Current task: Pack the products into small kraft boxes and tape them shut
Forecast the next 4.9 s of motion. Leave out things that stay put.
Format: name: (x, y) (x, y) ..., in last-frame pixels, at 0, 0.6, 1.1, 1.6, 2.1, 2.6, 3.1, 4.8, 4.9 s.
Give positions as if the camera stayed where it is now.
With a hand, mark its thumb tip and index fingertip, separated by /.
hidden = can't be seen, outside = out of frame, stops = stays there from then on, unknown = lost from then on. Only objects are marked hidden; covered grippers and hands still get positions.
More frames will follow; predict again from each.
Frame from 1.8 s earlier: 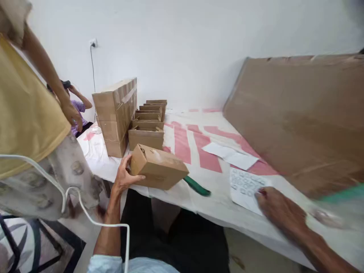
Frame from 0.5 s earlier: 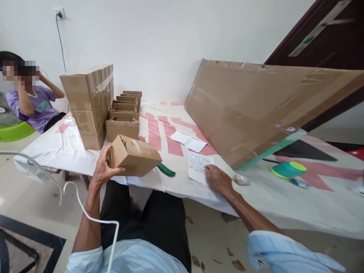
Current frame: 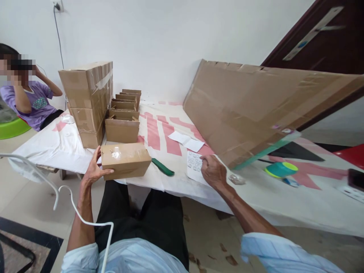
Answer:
small kraft box: (125, 160) (114, 159) (120, 158) (129, 161) (130, 164) (129, 162) (129, 163) (129, 160) (129, 159)
green utility knife: (163, 167) hidden hidden hidden (157, 165) (159, 160) (150, 143) (167, 130) (169, 131)
left hand: (114, 171)/(101, 145) (97, 161)/(96, 146) (108, 163)/(97, 143) (115, 169)/(107, 149) (116, 169)/(106, 155) (115, 167)/(107, 154) (114, 165)/(109, 155) (114, 163)/(108, 145) (114, 162)/(108, 144)
right hand: (204, 161)/(197, 159) (155, 156)/(153, 156) (163, 154)/(158, 156) (152, 154)/(151, 153) (155, 167)/(158, 168) (157, 162)/(159, 164) (153, 145)/(153, 152) (162, 134)/(165, 137) (164, 136)/(165, 139)

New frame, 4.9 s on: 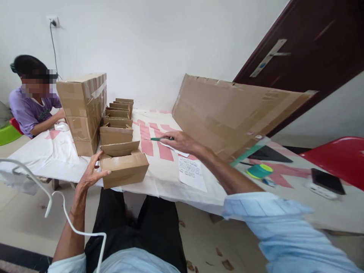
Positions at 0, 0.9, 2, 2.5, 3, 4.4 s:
green utility knife: (161, 139) hidden (158, 172) stops
pack of wet wipes: hidden hidden (126, 164) (125, 164) (124, 164) (125, 144)
left hand: (109, 170)/(103, 152) (109, 175)/(105, 149) (111, 176)/(104, 150) (111, 179)/(104, 151) (112, 177)/(102, 149) (115, 147)/(105, 126)
right hand: (157, 143)/(158, 146) (128, 165)/(129, 167) (143, 160)/(145, 161) (134, 168)/(131, 165) (133, 168)/(130, 164) (136, 139)/(134, 134)

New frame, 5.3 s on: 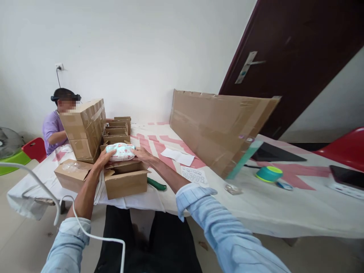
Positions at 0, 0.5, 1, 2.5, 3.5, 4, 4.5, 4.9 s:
small kraft box: (126, 180) (126, 180) (126, 180) (140, 187) (145, 185) (139, 160) (120, 152) (119, 150)
pack of wet wipes: (121, 152) (120, 128) (122, 124) (127, 153) (125, 145) (125, 141) (125, 141) hidden
left hand: (117, 149)/(115, 148) (111, 133)/(103, 121) unknown
right hand: (125, 150)/(127, 151) (131, 131)/(129, 122) (136, 131)/(136, 113) (159, 174)/(159, 180) (162, 176)/(164, 182) (155, 158)/(153, 160) (136, 151)/(135, 147) (155, 187)/(155, 184)

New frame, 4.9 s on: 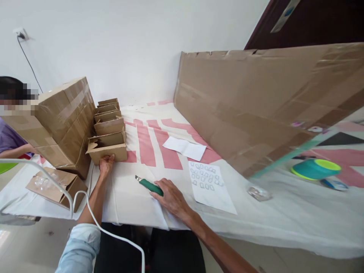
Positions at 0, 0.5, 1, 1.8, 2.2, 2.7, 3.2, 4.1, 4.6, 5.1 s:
green utility knife: (150, 186) (150, 186) (151, 193) (149, 217) (142, 218) outside outside outside (131, 253) (145, 222)
small kraft box: (57, 188) (57, 188) (57, 188) (57, 188) (57, 188) (66, 192) (104, 204) (118, 198) (116, 204) (112, 217)
left hand: (114, 154)/(114, 162) (119, 166)/(118, 162) (109, 200)/(109, 189) (103, 233)/(107, 213) (44, 207)/(38, 201) (49, 187)/(45, 186) (83, 223)/(83, 193) (104, 227)/(88, 191) (95, 234)/(83, 199) (95, 236)/(83, 206)
right hand: (154, 191)/(153, 186) (154, 186)/(153, 185) (154, 187)/(155, 185) (154, 196)/(154, 193) (154, 192)/(153, 188) (130, 192)/(129, 184) (138, 188)/(138, 179) (140, 189)/(140, 181) (137, 193)/(137, 182) (157, 192)/(159, 189)

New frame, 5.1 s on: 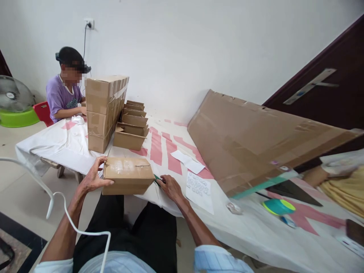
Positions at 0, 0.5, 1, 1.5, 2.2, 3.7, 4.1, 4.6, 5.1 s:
green utility knife: (159, 180) (163, 159) (128, 159) (126, 158) (163, 171) hidden (165, 181) stops
small kraft box: (128, 175) (129, 176) (129, 177) (128, 176) (130, 170) (134, 167) (135, 168) stops
left hand: (113, 182)/(108, 161) (113, 182)/(109, 164) (114, 182)/(112, 162) (114, 182)/(112, 162) (115, 176)/(114, 150) (119, 175)/(116, 148) (120, 179)/(117, 149) (121, 177)/(118, 147) (122, 176)/(119, 147)
right hand: (157, 180)/(158, 179) (169, 163)/(168, 172) (134, 158)/(135, 163) (130, 156)/(134, 159) (165, 172)/(164, 172) (147, 165)/(145, 165) (154, 163)/(152, 166) (143, 171)/(146, 173) (143, 171)/(141, 172)

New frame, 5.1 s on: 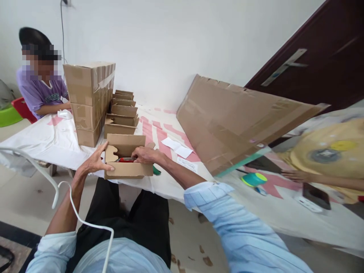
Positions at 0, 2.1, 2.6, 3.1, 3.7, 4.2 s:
small kraft box: (128, 159) (128, 159) (128, 159) (128, 159) (128, 159) (138, 162)
red snack packet: (126, 159) (130, 117) (139, 98) (139, 98) (132, 127) (153, 110)
left hand: (113, 169)/(109, 140) (119, 121)/(110, 121) (120, 104)/(110, 103) (120, 107)/(110, 105) (120, 135)/(115, 132) (120, 147)/(120, 139)
right hand: (135, 162)/(133, 163) (140, 118)/(138, 124) (152, 101)/(148, 111) (148, 106)/(142, 108) (138, 135)/(138, 136) (153, 126)/(153, 127)

